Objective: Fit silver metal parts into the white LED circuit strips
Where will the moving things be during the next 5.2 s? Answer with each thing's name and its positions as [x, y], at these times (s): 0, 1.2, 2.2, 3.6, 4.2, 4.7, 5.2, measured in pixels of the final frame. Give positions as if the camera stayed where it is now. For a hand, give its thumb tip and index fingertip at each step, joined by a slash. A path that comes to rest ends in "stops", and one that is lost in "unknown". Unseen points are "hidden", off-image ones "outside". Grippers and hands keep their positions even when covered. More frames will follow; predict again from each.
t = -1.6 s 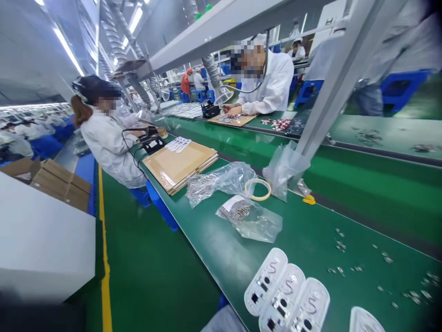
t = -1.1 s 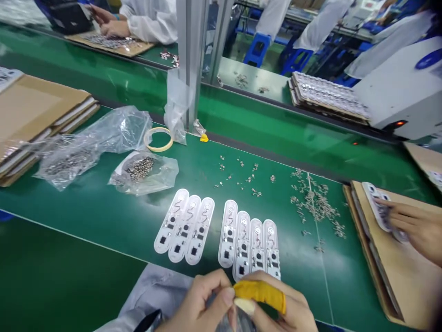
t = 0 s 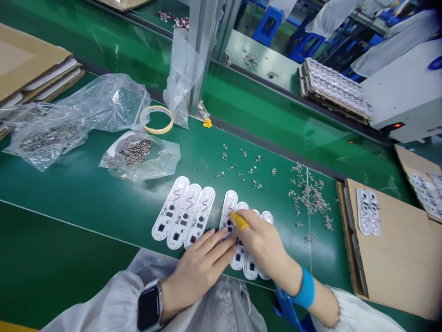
small silver metal part: hidden [222, 172] [209, 256] [211, 212] hidden hidden hidden
left hand: [224, 258]/[238, 249] [195, 232]/[192, 205] [208, 247]/[203, 274] [206, 245]/[211, 236] [207, 243]/[211, 236] [207, 242]/[212, 236] [205, 246]/[215, 239]
right hand: [241, 220]/[235, 226] [224, 171]/[223, 171] [215, 250]/[212, 253] [215, 209]/[214, 212] [232, 187]/[231, 188] [240, 173]/[241, 177] [233, 179]/[235, 181]

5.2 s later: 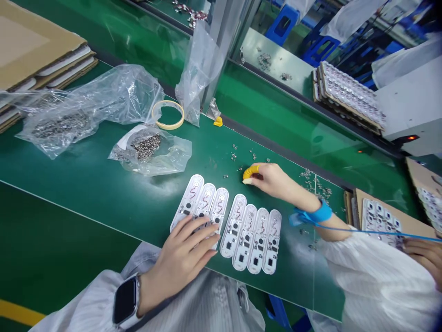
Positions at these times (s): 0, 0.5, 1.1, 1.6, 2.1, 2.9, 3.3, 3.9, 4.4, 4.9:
small silver metal part: [243, 180] [213, 254] [204, 208] [198, 221] hidden hidden hidden hidden hidden hidden
small silver metal part: hidden hidden hidden hidden hidden [213, 247] [196, 240] [194, 200] stops
left hand: [212, 247]/[221, 240] [213, 238]/[210, 264] [191, 237]/[200, 229] [193, 238]/[201, 229] [196, 241]/[209, 229] [206, 243]/[208, 256] [191, 234]/[192, 257] [182, 232]/[194, 225] stops
right hand: [242, 181]/[244, 183] [222, 255]/[218, 252] [210, 207]/[207, 212] [203, 213]/[204, 229] [253, 179]/[254, 182] [229, 253]/[219, 248] [202, 233]/[199, 237] [201, 198]/[196, 203] [201, 198]/[198, 206] [202, 198]/[200, 210]

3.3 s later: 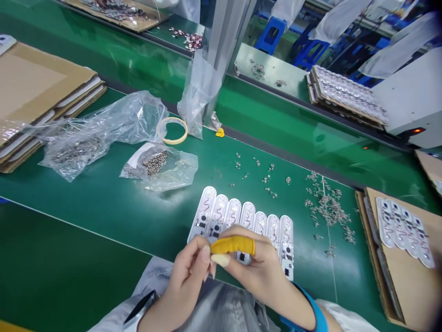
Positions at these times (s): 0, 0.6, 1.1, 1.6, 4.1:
small silver metal part: [211, 254] [204, 212] [204, 212] [205, 211] hidden
left hand: [204, 248]/[207, 272] [194, 246]/[206, 238] stops
right hand: [215, 246]/[213, 251] [210, 210]/[206, 215] [210, 210]/[208, 218] [211, 209]/[210, 221] [320, 206]/[334, 189]

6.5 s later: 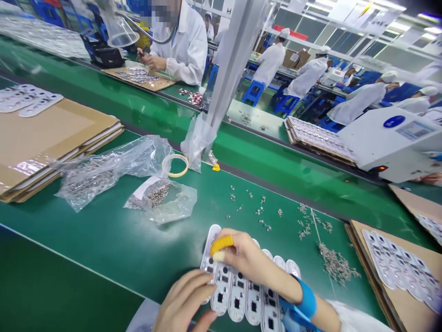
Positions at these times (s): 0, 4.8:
left hand: [213, 309]/[215, 291] [230, 324]/[235, 322]
right hand: [211, 256]/[209, 261] [232, 267]/[230, 275]

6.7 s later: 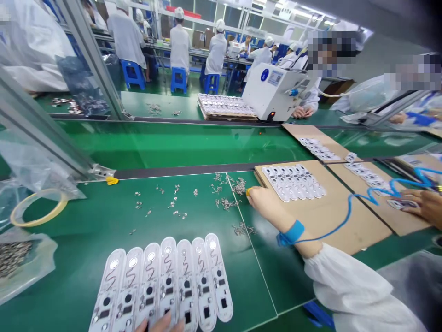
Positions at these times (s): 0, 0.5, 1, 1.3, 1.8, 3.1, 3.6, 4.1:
small silver metal part: [247, 194] outside [120, 307] [143, 282] [140, 279] hidden hidden hidden
small silver metal part: hidden hidden hidden hidden hidden hidden [253, 219] [217, 310]
right hand: [252, 196]/[250, 201] outside [118, 310]/[122, 315] [148, 277]/[140, 286] [146, 276]/[136, 285] [222, 231]/[232, 217] [255, 221]/[253, 218] [225, 298]/[218, 296]

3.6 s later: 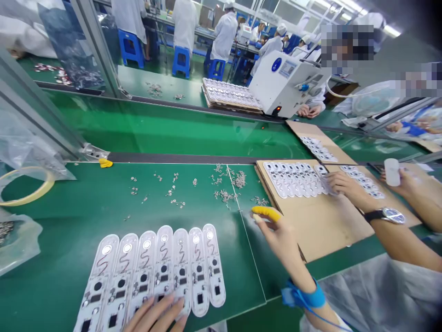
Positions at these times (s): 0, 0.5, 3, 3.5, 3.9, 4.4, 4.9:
small silver metal part: [253, 214] [213, 299] outside [155, 262] [157, 260] hidden hidden
small silver metal part: hidden hidden hidden hidden hidden [225, 214] [211, 261]
right hand: [255, 216]/[252, 213] [221, 288]/[214, 286] outside [155, 260]/[153, 266] [162, 257]/[154, 265] [223, 215]/[226, 214] [213, 266]/[206, 261]

